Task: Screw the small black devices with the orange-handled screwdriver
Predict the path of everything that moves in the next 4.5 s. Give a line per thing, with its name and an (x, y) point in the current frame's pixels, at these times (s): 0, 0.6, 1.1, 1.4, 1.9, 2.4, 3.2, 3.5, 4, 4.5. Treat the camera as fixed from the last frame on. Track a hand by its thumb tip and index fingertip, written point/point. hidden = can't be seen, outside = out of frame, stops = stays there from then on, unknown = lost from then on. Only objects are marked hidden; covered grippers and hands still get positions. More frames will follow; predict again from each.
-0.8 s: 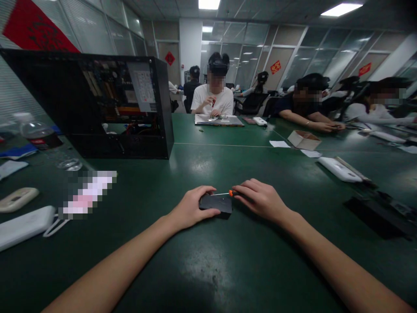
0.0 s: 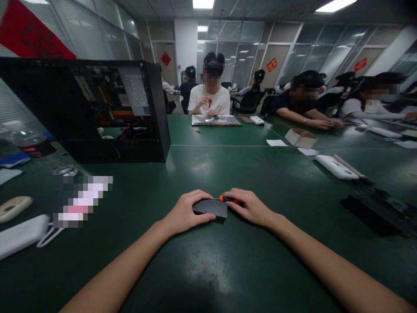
black device body with green circuit board: (211, 214) (211, 211) (211, 211) (208, 208) (279, 157) (325, 176) (328, 181) stops
black device cover: (210, 208) (210, 206) (202, 194) (191, 185) (189, 182) (202, 189) (233, 177) (331, 163) (340, 177) (329, 175)
left hand: (216, 217)/(216, 201) (214, 214)/(214, 199) (206, 197)/(207, 195) (186, 178)/(196, 193) (189, 176)/(194, 182) (203, 192)/(201, 186) (207, 198)/(202, 187) (211, 203)/(208, 207) (212, 205)/(210, 210) (213, 207)/(211, 213)
right hand: (227, 204)/(221, 199) (229, 200)/(223, 196) (227, 208)/(219, 197) (209, 223)/(206, 203) (280, 164)/(286, 155) (306, 169)/(311, 164) (242, 186)/(236, 177) (328, 168)/(336, 167) (334, 179)/(338, 177) (331, 180)/(326, 173)

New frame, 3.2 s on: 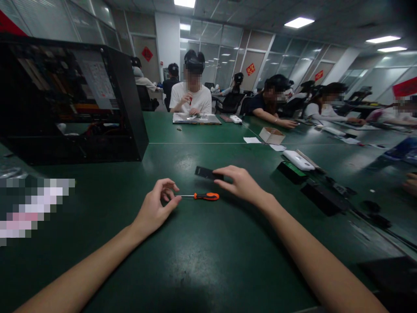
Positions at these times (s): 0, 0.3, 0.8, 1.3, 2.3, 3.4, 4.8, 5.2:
orange-handled screwdriver: (199, 197) (199, 197) (199, 197) (199, 197) (199, 197) (199, 197) (199, 197) (201, 184)
black device cover: (208, 174) (293, 158) (301, 170) (293, 168) stops
black device body with green circuit board: (323, 200) hidden hidden hidden hidden hidden (310, 196) (216, 214)
black device cover: (326, 195) hidden hidden hidden hidden hidden (311, 189) (215, 206)
left hand: (180, 196)/(176, 185) (185, 202)/(183, 206) (186, 203)/(185, 208) (187, 205)/(185, 212) (188, 210)/(186, 217) (186, 213)/(183, 220) (180, 198)/(181, 200) (182, 188)/(182, 193)
right hand: (216, 182)/(212, 174) (291, 162)/(297, 161) (296, 171)/(299, 170) (294, 173)/(289, 167) (297, 173)/(301, 175) (301, 176)/(301, 177) (304, 193)/(308, 188) (225, 219)/(223, 211)

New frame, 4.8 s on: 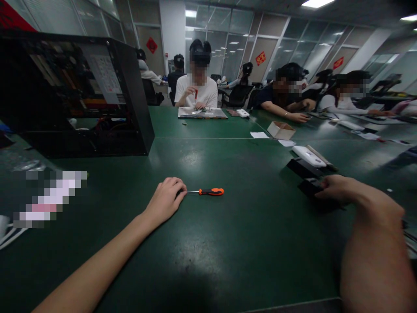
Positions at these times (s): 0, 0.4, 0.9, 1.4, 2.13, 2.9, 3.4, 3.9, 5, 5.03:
orange-handled screwdriver: (205, 191) (206, 178) (214, 183) (249, 180) (227, 180) (229, 173) (231, 172) (229, 177) (226, 174) (226, 174)
black device body with green circuit board: (319, 193) (220, 208) (207, 208) stops
black device cover: (321, 186) (220, 200) (207, 202) stops
left hand: (186, 191)/(187, 193) (188, 181)/(188, 187) (193, 188)/(192, 191) (207, 212)/(209, 198) (207, 212)/(210, 197) (206, 212)/(210, 197) (206, 215)/(209, 200) (205, 214)/(209, 200) (213, 210)/(215, 197) (213, 209)/(215, 197)
right hand: (312, 190)/(318, 186) (229, 213)/(228, 205) (220, 183)/(221, 178) (265, 166)/(261, 169) (223, 168)/(226, 169) (231, 154)/(232, 159) (237, 149)/(235, 157) (232, 159)/(233, 162) (220, 175)/(230, 152) (220, 176)/(229, 154)

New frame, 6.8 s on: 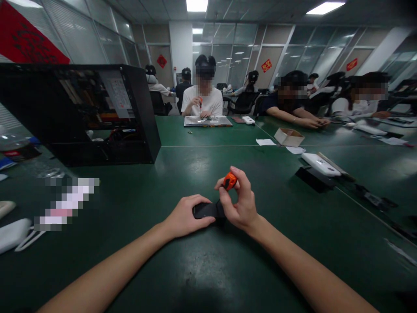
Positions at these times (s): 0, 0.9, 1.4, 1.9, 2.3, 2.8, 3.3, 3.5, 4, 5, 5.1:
orange-handled screwdriver: (226, 185) (232, 183) (230, 185) (221, 196) (219, 198) (215, 201) (205, 195) (207, 191) (215, 200) (210, 198) (209, 197)
black device body with green circuit board: (210, 216) (210, 216) (210, 216) (210, 216) (210, 216) (210, 216) (210, 216) (210, 216) (210, 216) (200, 215) (200, 215)
black device cover: (208, 210) (208, 210) (208, 210) (208, 210) (208, 210) (208, 210) (208, 210) (208, 210) (208, 210) (198, 209) (198, 208)
left hand: (215, 220)/(214, 208) (215, 220)/(216, 207) (215, 220)/(216, 207) (212, 221)/(214, 209) (212, 221)/(213, 209) (211, 220)/(213, 208) (210, 221)/(208, 214) (210, 221)/(209, 213) (209, 220)/(211, 208) (204, 219)/(204, 209) (204, 219)/(205, 209)
right hand: (222, 191)/(231, 168) (225, 187)/(239, 164) (226, 191)/(236, 164) (220, 203)/(235, 179) (218, 206)/(232, 182) (216, 209)/(221, 183) (205, 208)/(195, 188) (203, 201)/(200, 193) (216, 203)/(205, 201) (210, 205)/(212, 203) (210, 203)/(215, 204)

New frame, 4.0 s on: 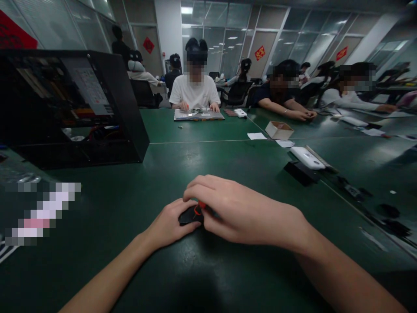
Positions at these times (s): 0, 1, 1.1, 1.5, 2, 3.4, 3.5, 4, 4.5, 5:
orange-handled screwdriver: (199, 209) (195, 205) (194, 205) (187, 212) (199, 214) (219, 209) (217, 209) (210, 204) stops
black device body with green circuit board: (194, 220) (187, 219) (186, 220) (184, 219) (188, 221) (190, 220) (191, 220) (196, 220) stops
black device cover: (192, 215) (185, 214) (184, 214) (181, 216) (186, 220) (186, 220) (188, 219) (192, 218) (192, 219) (189, 222)
right hand: (200, 212)/(189, 211) (194, 213)/(197, 211) (195, 211)/(200, 211) (192, 213)/(195, 214) (203, 213)/(206, 217) (212, 204)/(224, 207) (210, 203)/(222, 209) (208, 205)/(216, 203) (211, 207)/(214, 204) (213, 204)/(209, 201)

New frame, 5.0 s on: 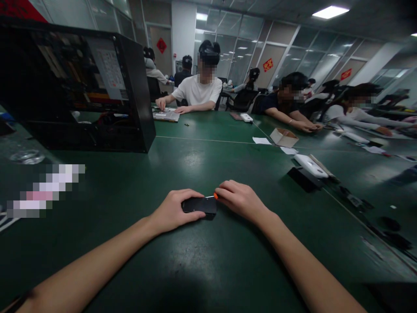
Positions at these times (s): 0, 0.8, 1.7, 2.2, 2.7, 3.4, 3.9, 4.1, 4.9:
orange-handled screwdriver: (217, 197) (211, 198) (204, 195) (211, 191) (200, 205) stops
black device body with green circuit board: (202, 212) (199, 213) (196, 213) (196, 213) (187, 210) (312, 208) (342, 225) stops
black device cover: (200, 205) (197, 206) (194, 205) (176, 180) (173, 182) (187, 190) (203, 201) (197, 211) (338, 204)
left hand: (204, 215)/(205, 200) (201, 217)/(203, 199) (199, 217)/(201, 196) (175, 176)/(185, 186) (172, 171)/(186, 179) (184, 180)/(191, 192) (202, 202)/(198, 201) (207, 223)/(199, 206) (204, 218)/(208, 200)
right hand: (217, 197)/(213, 195) (216, 198)/(207, 194) (208, 200)/(198, 199) (212, 194)/(206, 189) (187, 221)/(187, 197) (304, 209)/(311, 197) (260, 209)/(256, 187) (210, 223)/(197, 205) (349, 214)/(346, 203)

